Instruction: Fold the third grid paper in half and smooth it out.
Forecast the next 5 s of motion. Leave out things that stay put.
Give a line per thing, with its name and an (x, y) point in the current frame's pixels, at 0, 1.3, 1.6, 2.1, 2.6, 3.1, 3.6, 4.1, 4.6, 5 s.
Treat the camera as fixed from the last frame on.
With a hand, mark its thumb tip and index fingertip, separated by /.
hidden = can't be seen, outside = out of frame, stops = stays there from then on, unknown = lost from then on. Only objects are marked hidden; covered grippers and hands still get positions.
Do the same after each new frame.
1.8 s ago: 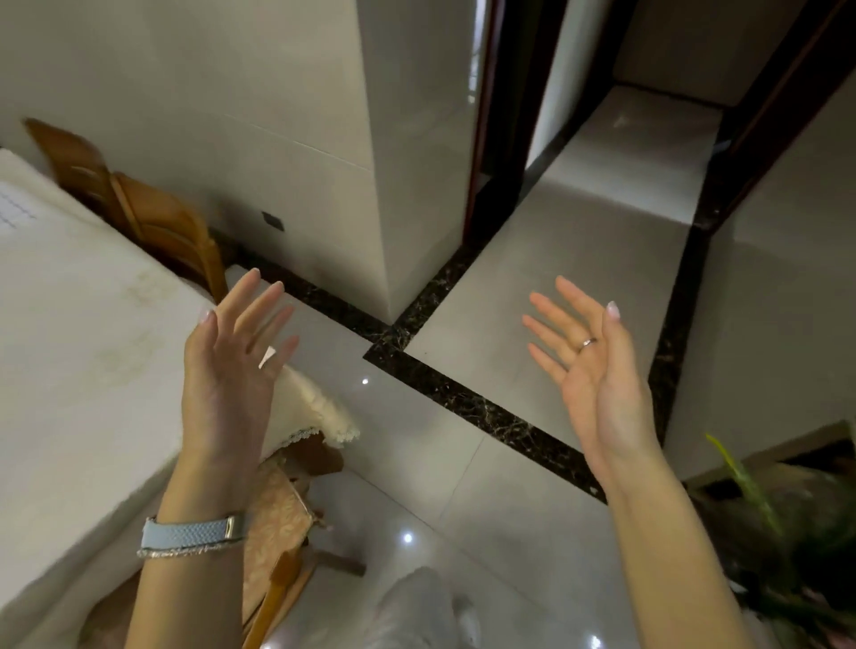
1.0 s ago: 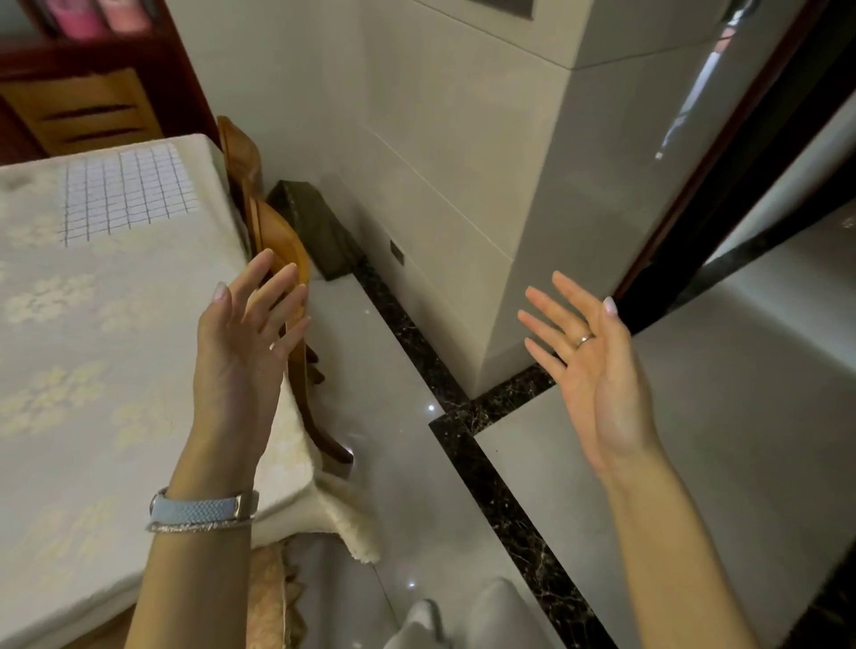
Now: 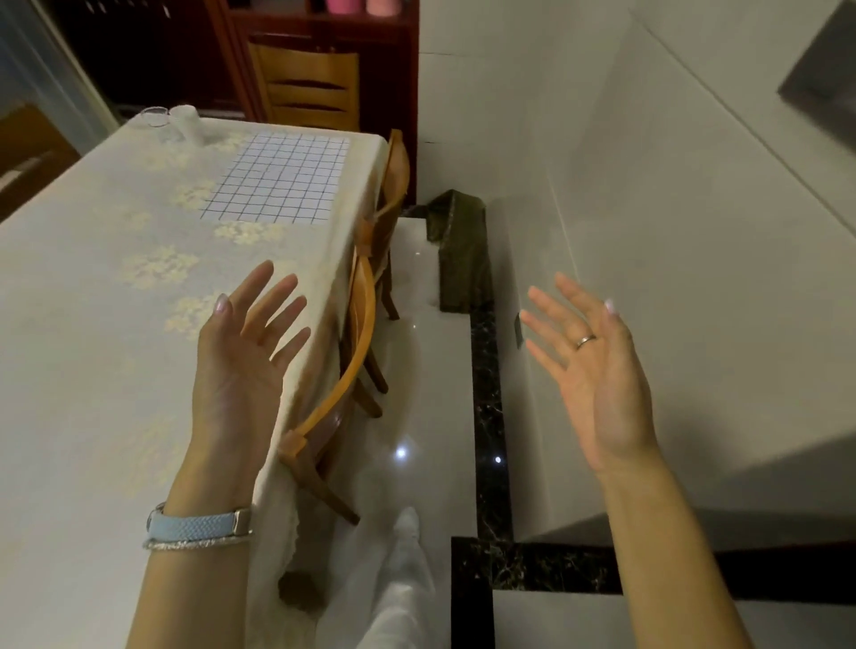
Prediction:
white grid-patterned paper: (278, 177) (278, 177) (278, 177) (278, 177) (278, 177) (278, 177) (284, 169) (283, 172) (282, 159) (276, 148)
left hand: (231, 297)/(275, 263) (250, 96)/(258, 94) (242, 97)/(245, 97) (230, 111)/(229, 114) (256, 157)/(251, 164) (298, 203)/(289, 213) (302, 201)/(296, 214) (293, 192)/(301, 193) (279, 145)/(283, 146) (288, 106)/(288, 110)
right hand: (600, 302)/(551, 275) (428, 36)/(410, 43) (383, 41)/(365, 43) (321, 40)/(306, 46) (288, 96)/(274, 100) (313, 174)/(290, 173) (320, 187)/(292, 182) (320, 192)/(290, 187) (274, 150)/(265, 156) (265, 103)/(264, 107)

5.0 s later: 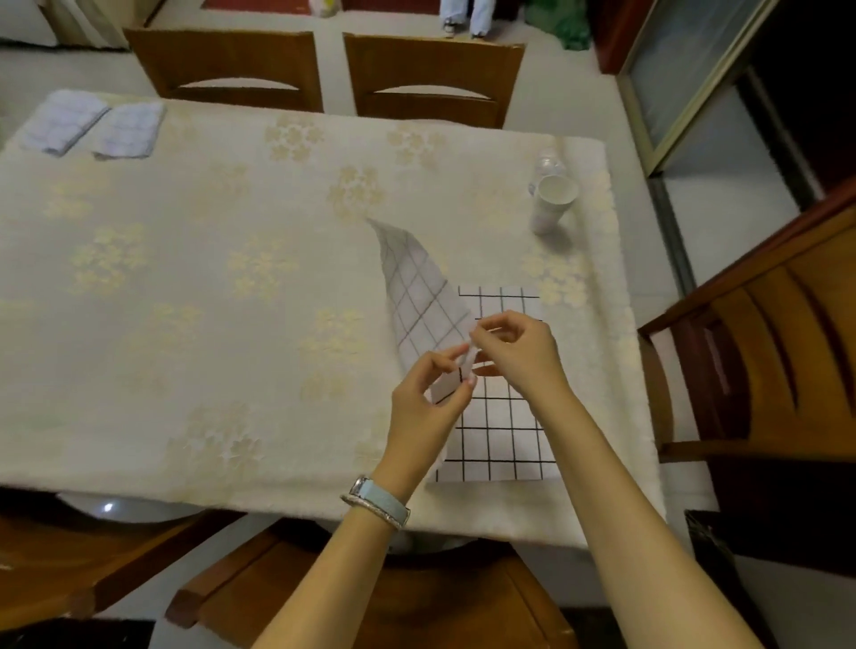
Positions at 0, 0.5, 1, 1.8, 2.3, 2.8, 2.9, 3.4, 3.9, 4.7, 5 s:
white grid-patterned paper: (461, 359) (482, 377) (481, 384) (485, 388) (484, 384) (487, 380) (486, 380) (485, 380) (482, 380) (462, 391) (463, 385)
left hand: (472, 378)/(459, 380) (460, 408)/(447, 375) (458, 415)/(445, 379) (430, 321)/(420, 292) (430, 398)/(423, 350) (423, 470)/(417, 401) (419, 474)/(425, 414) (408, 468)/(444, 445) (411, 463)/(453, 436) (383, 451)/(418, 430) (400, 429)/(411, 421)
right hand: (474, 330)/(476, 329) (558, 395)/(559, 388) (555, 401)/(562, 383) (434, 398)/(452, 355) (429, 399)/(451, 356) (437, 398)/(449, 357) (446, 405)/(448, 371) (468, 466)/(460, 428) (473, 493)/(467, 438) (551, 485)/(516, 445) (551, 456)/(516, 429)

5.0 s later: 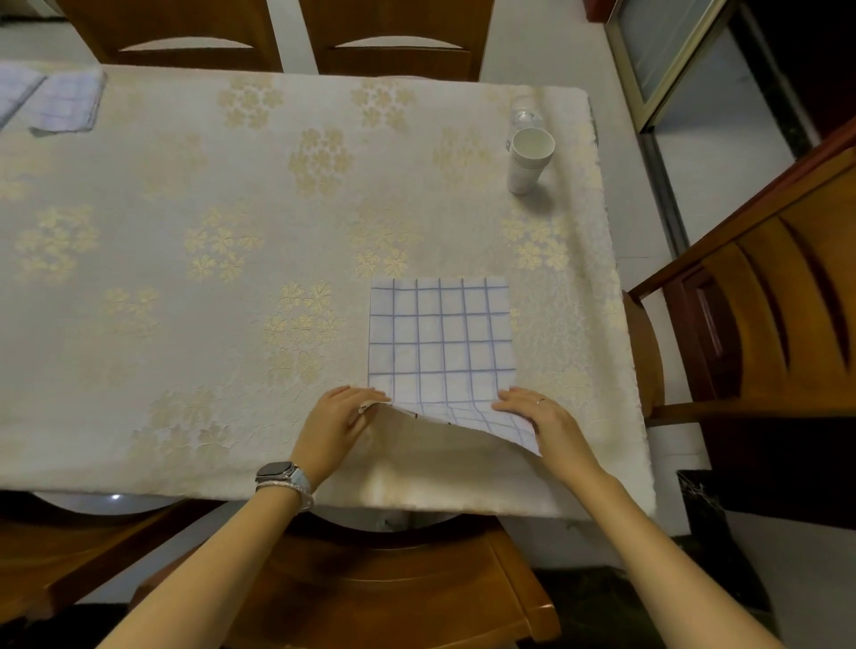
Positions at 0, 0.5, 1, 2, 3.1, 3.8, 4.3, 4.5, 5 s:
white grid-patterned paper: (444, 359) (445, 333) (443, 329) (441, 326) (441, 324) (440, 322) (441, 323) (441, 325) (433, 328)
left hand: (374, 408)/(386, 399) (373, 341)/(368, 356) (373, 324)/(368, 338) (434, 351)/(425, 313) (409, 336)/(379, 292) (375, 336)/(356, 322) (388, 355)/(376, 359) (387, 357)/(381, 366) (394, 344)/(389, 349)
right hand: (534, 428)/(496, 401) (506, 347)/(520, 363) (503, 330)/(518, 350) (502, 321)/(517, 340) (463, 330)/(472, 294) (450, 338)/(449, 308) (446, 363)/(447, 325) (445, 363)/(445, 326) (429, 370)/(428, 327)

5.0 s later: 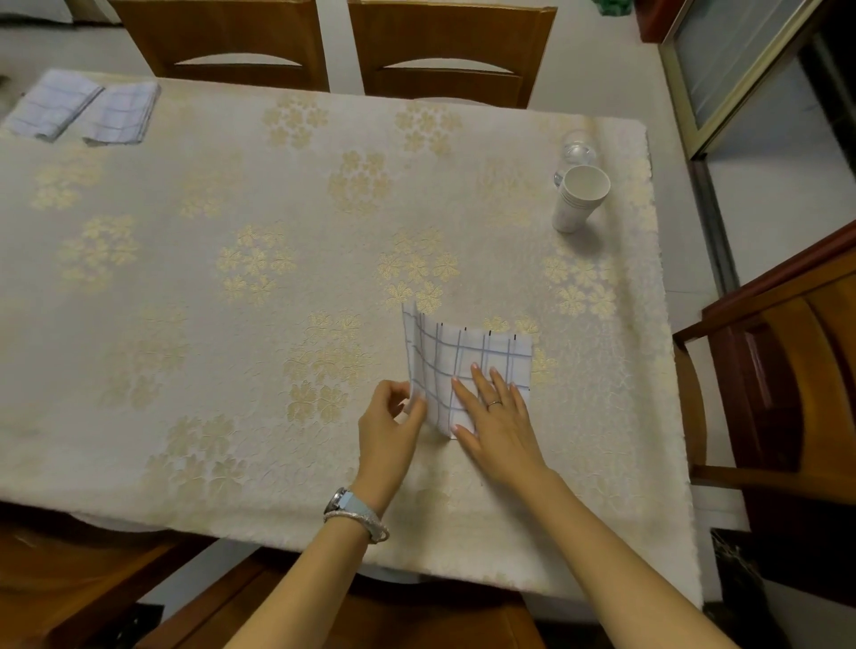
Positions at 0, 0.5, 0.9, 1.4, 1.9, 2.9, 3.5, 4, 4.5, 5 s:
white grid-patterned paper: (464, 379) (493, 373) (496, 387) (494, 390) (494, 390) (495, 390) (493, 390) (494, 391) (501, 391) (480, 426)
left hand: (422, 396)/(416, 401) (508, 427)/(506, 394) (522, 446)/(507, 430) (486, 416)/(463, 377) (490, 420)/(465, 373) (504, 439)/(467, 374) (510, 446)/(467, 378) (461, 381)/(445, 365) (481, 370)/(478, 374) (452, 402)/(458, 396)
right hand: (455, 421)/(458, 373) (544, 376)/(527, 391) (532, 405)/(530, 408) (530, 406)/(530, 407) (512, 402)/(520, 357) (475, 368)/(478, 332) (509, 398)/(519, 355) (533, 406)/(545, 377) (529, 394)/(547, 372) (513, 419)/(502, 407)

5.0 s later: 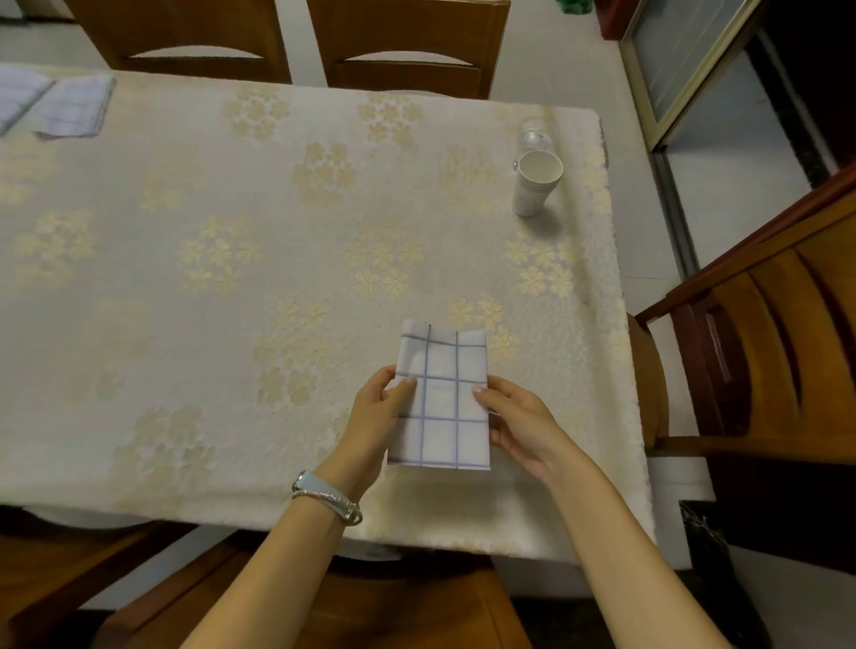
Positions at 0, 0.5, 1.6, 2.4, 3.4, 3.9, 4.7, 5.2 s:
white grid-patterned paper: (441, 397) (302, 471) outside outside outside outside outside outside
left hand: (413, 375)/(419, 371) (233, 468)/(252, 452) outside outside outside outside outside outside
right hand: (472, 389)/(462, 379) (339, 440)/(328, 425) outside outside outside outside outside outside

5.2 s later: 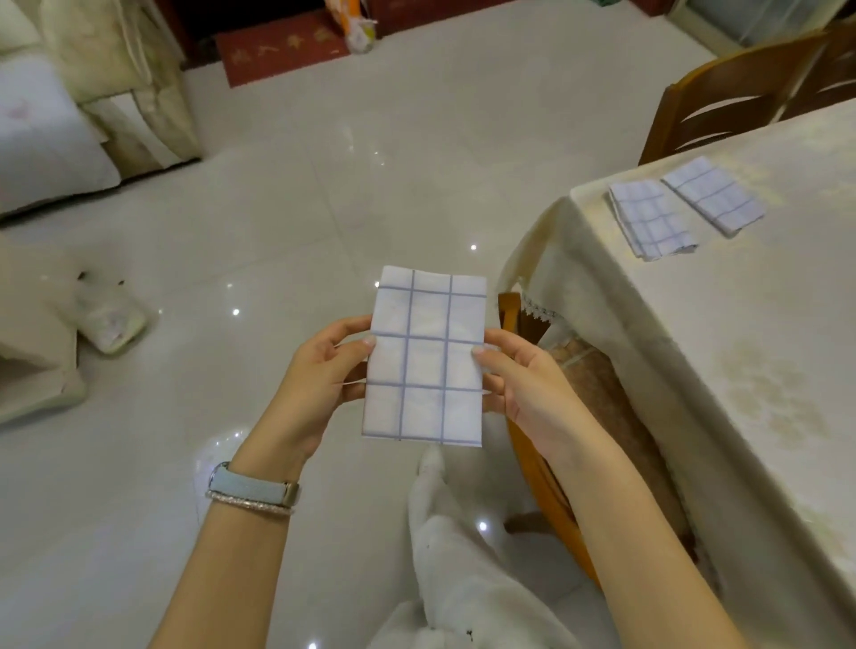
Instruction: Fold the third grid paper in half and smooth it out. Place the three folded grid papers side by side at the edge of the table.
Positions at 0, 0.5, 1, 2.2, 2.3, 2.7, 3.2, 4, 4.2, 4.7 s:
white grid-patterned paper: (427, 356) (461, 172) (517, 83) outside outside (786, 23) (796, 69) (755, 168) (754, 167) (767, 148)
left hand: (369, 339)/(385, 321) (419, 145)/(433, 140) (495, 51)/(510, 46) outside outside outside/(816, 3) (830, 45)/(831, 57) (781, 158)/(781, 166) (779, 159)/(779, 166) (788, 146)/(788, 158)
right hand: (475, 349)/(464, 331) (502, 173)/(493, 163) (548, 96)/(544, 87) (729, 2)/outside (746, 13)/(754, 9) (793, 40)/(803, 38) (790, 86)/(800, 88) (743, 179)/(748, 188) (744, 175)/(747, 189) (736, 165)/(737, 176)

